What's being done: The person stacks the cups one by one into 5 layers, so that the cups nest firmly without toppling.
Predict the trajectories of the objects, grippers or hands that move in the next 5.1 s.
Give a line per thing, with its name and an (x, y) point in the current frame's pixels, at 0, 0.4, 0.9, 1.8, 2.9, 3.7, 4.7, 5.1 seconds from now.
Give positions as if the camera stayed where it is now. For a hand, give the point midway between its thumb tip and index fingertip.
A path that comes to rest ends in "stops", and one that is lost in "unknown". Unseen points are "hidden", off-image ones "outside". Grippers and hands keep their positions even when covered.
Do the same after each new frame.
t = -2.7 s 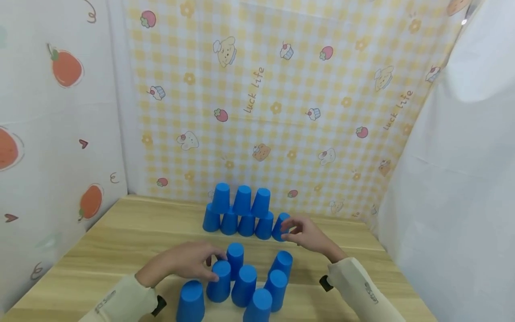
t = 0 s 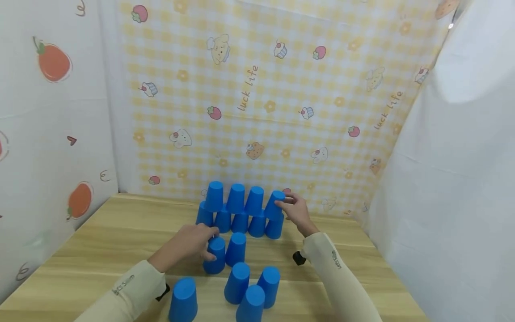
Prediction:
blue plastic cup: (215, 256) (215, 255) (216, 249) (222, 204) (228, 174) stops
blue plastic cup: (268, 286) (268, 286) (268, 286) (268, 286) (268, 286) (264, 282) (264, 273) (269, 250)
left hand: (214, 252) (213, 252) (214, 245) (217, 196) (224, 165) (221, 171) (226, 207) (237, 228)
right hand: (277, 198) (276, 199) (281, 207) (272, 250) (268, 275) (264, 279) (265, 268) (270, 245)

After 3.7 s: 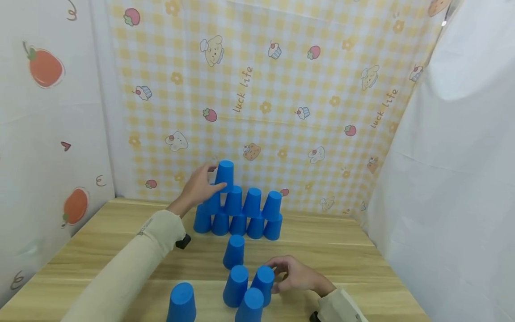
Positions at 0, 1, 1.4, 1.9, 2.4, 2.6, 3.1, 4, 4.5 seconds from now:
blue plastic cup: (262, 284) (262, 275) (267, 251) (272, 232) (263, 207) (257, 196) (251, 182) (245, 179) (245, 178)
left hand: (218, 173) (223, 210) (234, 230) (236, 244) (236, 245) (235, 247) (234, 248) (236, 248) (239, 241)
right hand: (263, 281) (263, 270) (268, 247) (273, 227) (263, 199) (257, 190) (250, 176) (246, 173) (256, 210)

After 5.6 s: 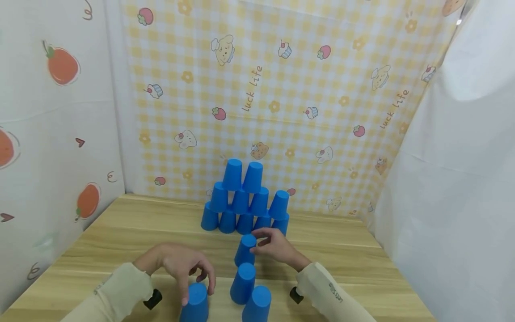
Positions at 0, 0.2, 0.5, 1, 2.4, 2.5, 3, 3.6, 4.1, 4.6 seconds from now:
blue plastic cup: (245, 250) (246, 250) (248, 250) (267, 223) (274, 181) stops
blue plastic cup: (195, 303) (202, 301) (212, 287) (226, 266) (229, 262) (229, 262) (228, 261) (231, 232) (237, 192) (243, 160)
left hand: (198, 300) (204, 297) (214, 280) (229, 260) (233, 255) (233, 254) (230, 256) (227, 224) (233, 181) (239, 148)
right hand: (248, 242) (247, 243) (250, 243) (268, 215) (276, 171) (276, 171) (282, 184) (270, 213) (254, 249) (247, 269)

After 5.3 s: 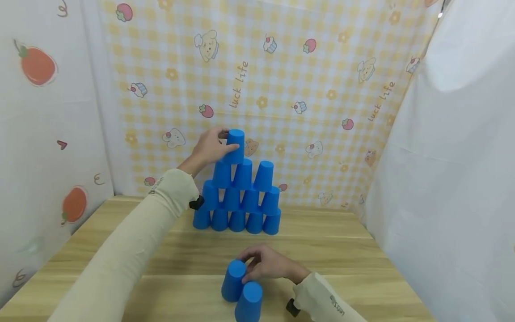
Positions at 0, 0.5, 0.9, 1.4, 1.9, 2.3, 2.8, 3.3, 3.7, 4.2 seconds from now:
blue plastic cup: (233, 281) (240, 266) (253, 243) (264, 204) (262, 172) (260, 152) stops
left hand: (231, 137) (230, 141) (221, 151) (219, 159) (215, 174) (212, 178) (210, 181) (210, 183) (210, 186) (205, 195)
right hand: (235, 273) (240, 256) (252, 234) (266, 194) (266, 158) (264, 141) (260, 141) (264, 146) (264, 170) (251, 226)

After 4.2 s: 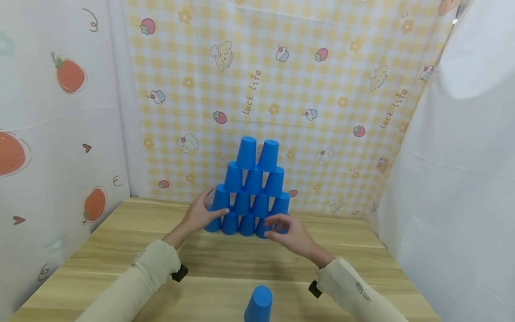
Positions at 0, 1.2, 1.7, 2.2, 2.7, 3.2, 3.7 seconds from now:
blue plastic cup: (259, 305) (257, 306) (263, 261) (268, 211) (269, 160) (270, 126) (262, 124)
right hand: (262, 229) (257, 306) (263, 256) (268, 206) (270, 154) (271, 120) (264, 118)

